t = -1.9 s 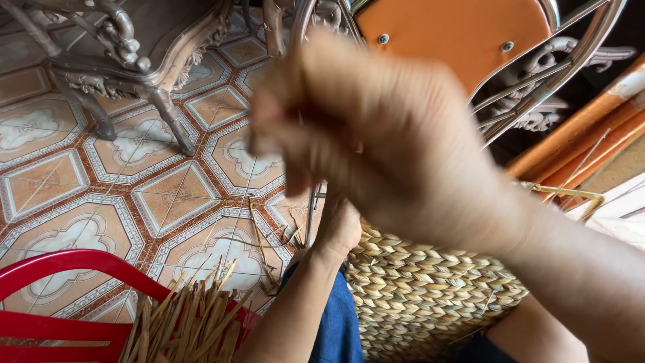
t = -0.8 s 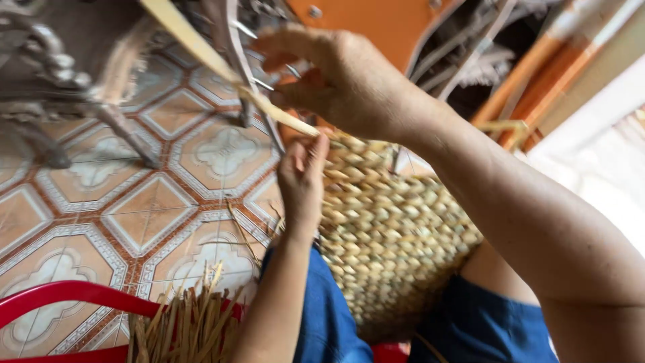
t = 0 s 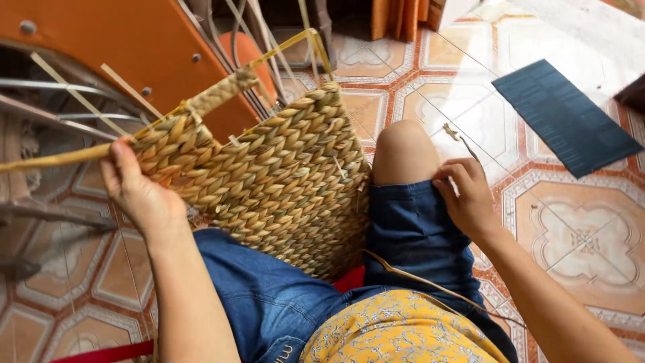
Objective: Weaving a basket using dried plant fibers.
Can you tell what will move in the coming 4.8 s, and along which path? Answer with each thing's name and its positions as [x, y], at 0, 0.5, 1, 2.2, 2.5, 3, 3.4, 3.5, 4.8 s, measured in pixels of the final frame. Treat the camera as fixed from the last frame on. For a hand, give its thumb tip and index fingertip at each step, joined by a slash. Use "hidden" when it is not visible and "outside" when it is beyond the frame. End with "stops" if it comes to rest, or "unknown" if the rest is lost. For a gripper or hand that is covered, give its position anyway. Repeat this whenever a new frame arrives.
woven fiber basket panel: [272, 176] [279, 182] [269, 211] [218, 235] [206, 241] [191, 244] [187, 249] [191, 249] [203, 238]
black-handled scissors: hidden hidden hidden [385, 162] [228, 177] [143, 180] [136, 185] [139, 185] [175, 156]
left hand: [116, 146]/[124, 143] [107, 181]/[119, 179] [91, 245]/[106, 236] [87, 225]/[108, 207] [93, 222]/[113, 206] [94, 221]/[105, 207] [90, 225]/[102, 207] [93, 223]/[105, 206] [100, 215]/[109, 204]
right hand: [438, 180]/[442, 170] [440, 111]/[446, 114] [328, 184]/[320, 181] [363, 221]/[346, 142] [253, 213]/[222, 162] [168, 216]/[137, 165] [161, 214]/[121, 177] [164, 209]/[122, 178] [186, 186]/[164, 145]

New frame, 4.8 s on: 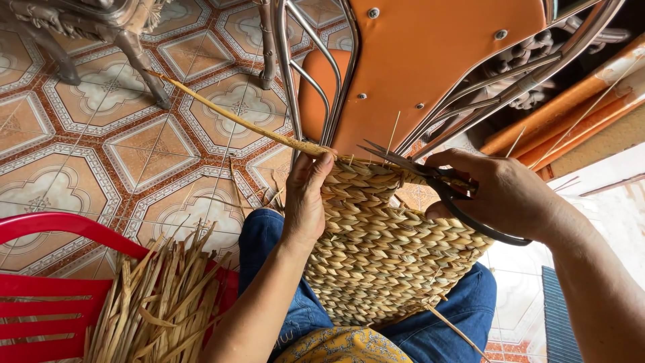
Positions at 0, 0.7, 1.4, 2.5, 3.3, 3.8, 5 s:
woven fiber basket panel: [383, 242] [400, 242] [410, 235] [400, 245] [395, 243] [388, 245] [401, 247]
black-handled scissors: [435, 178] [637, 210] hidden hidden hidden hidden hidden
left hand: [325, 158]/[330, 152] [329, 159]/[335, 153] [333, 150]/[340, 146] [356, 170]/[359, 168] [362, 164]/[358, 163] [358, 155]/[351, 165] [360, 171]/[379, 154]
right hand: [426, 206]/[429, 161] outside/[633, 195] [472, 246]/[471, 237] [499, 230]/[507, 214] [374, 200]/[377, 166] [362, 188]/[381, 158] [370, 204]/[398, 159]

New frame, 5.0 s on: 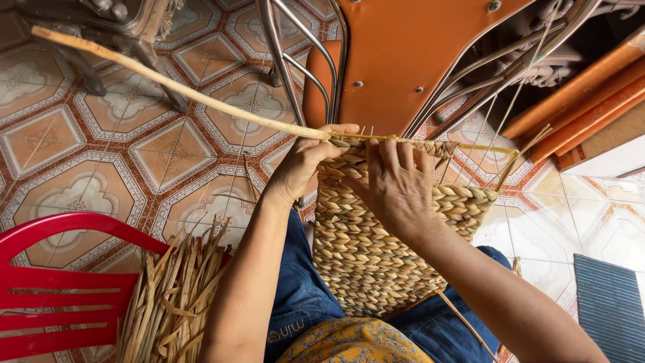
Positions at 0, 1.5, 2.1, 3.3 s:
woven fiber basket panel: [388, 227] [399, 226] [383, 217] [399, 207]
left hand: [336, 151]/[356, 134] [312, 121]/[338, 120] [288, 189]/[304, 191] [325, 206]/[320, 191]
right hand: [350, 183]/[373, 138] [478, 263]/[471, 257] [494, 252]/[486, 246] [431, 223]/[425, 218]

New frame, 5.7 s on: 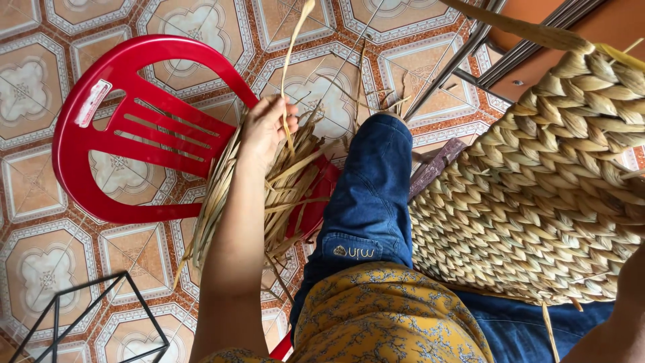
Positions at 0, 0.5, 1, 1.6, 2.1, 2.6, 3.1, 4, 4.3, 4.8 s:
black-handled scissors: hidden hidden hidden hidden [610, 301] [568, 304] outside hidden hidden hidden
dried fiber strand: [286, 81] [564, 71] outside outside outside [636, 3] [537, 42] outside outside outside
left hand: [282, 102]/[289, 103] [499, 144]/[508, 157] outside outside outside [640, 33]/outside [548, 67]/[567, 59] outside outside outside

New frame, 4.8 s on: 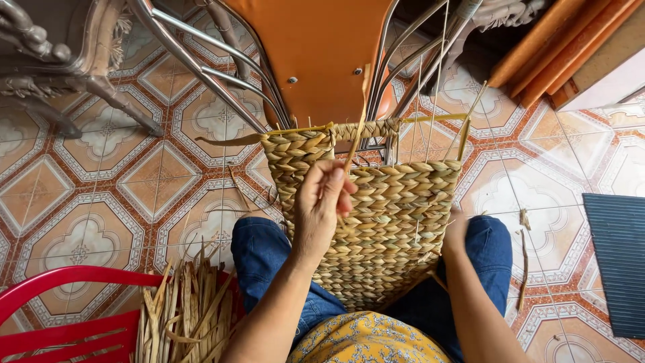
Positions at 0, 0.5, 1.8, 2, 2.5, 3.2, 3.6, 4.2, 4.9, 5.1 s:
woven fiber basket panel: [371, 214] [371, 214] [371, 214] [371, 214] [371, 214] [357, 209] [356, 210] [359, 214] stops
dried fiber strand: [355, 141] [400, 170] [393, 191] [406, 186] [449, 210] hidden hidden [413, 227] [403, 226] [403, 227]
left hand: [334, 171]/[347, 173] [382, 191]/[386, 191] [364, 271]/[355, 277] [374, 268]/[370, 265] [387, 263]/[380, 270] [335, 161]/[343, 149] [348, 169]/[349, 165] [338, 172]/[354, 163] [333, 172]/[359, 161] [336, 170]/[360, 162]
right hand: [448, 201]/[443, 197] [415, 160]/[410, 157] [419, 128]/[410, 131] [420, 127]/[412, 133] [525, 142]/[506, 156] [361, 197]/[351, 174] [358, 203]/[351, 173] [349, 207]/[353, 168] [353, 212]/[356, 167] [357, 210]/[358, 168]

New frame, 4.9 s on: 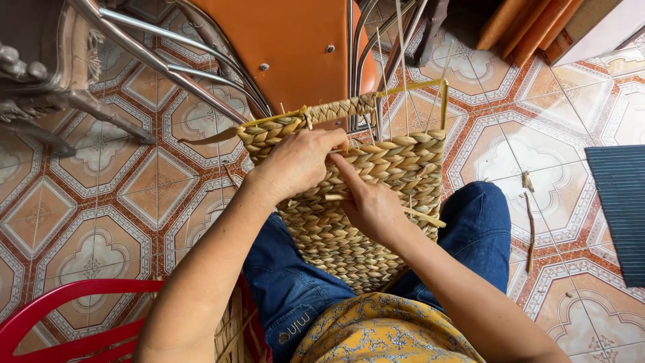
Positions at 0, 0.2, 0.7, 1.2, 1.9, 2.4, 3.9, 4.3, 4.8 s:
woven fiber basket panel: [351, 200] [350, 200] [346, 202] [346, 200] [349, 198] [344, 202] [309, 189] [321, 188] [317, 182]
dried fiber strand: [395, 207] [395, 208] [390, 204] [406, 204] [398, 158] [414, 134] hidden hidden hidden
left hand: [316, 159]/[343, 145] [320, 156]/[343, 146] [351, 147]/[355, 146] [340, 151]/[353, 144] [361, 141]/[360, 147] [365, 148]/[365, 146] [288, 161]/[285, 150] [268, 148]/[273, 138] [281, 130]/[289, 122]
right hand: [343, 198]/[341, 152] [347, 195]/[342, 152] [365, 189]/[362, 153] [363, 187]/[362, 144] [379, 145]/[385, 138] [394, 131]/[387, 113] [317, 151]/[326, 151] [311, 152]/[323, 156] [316, 148]/[324, 148]

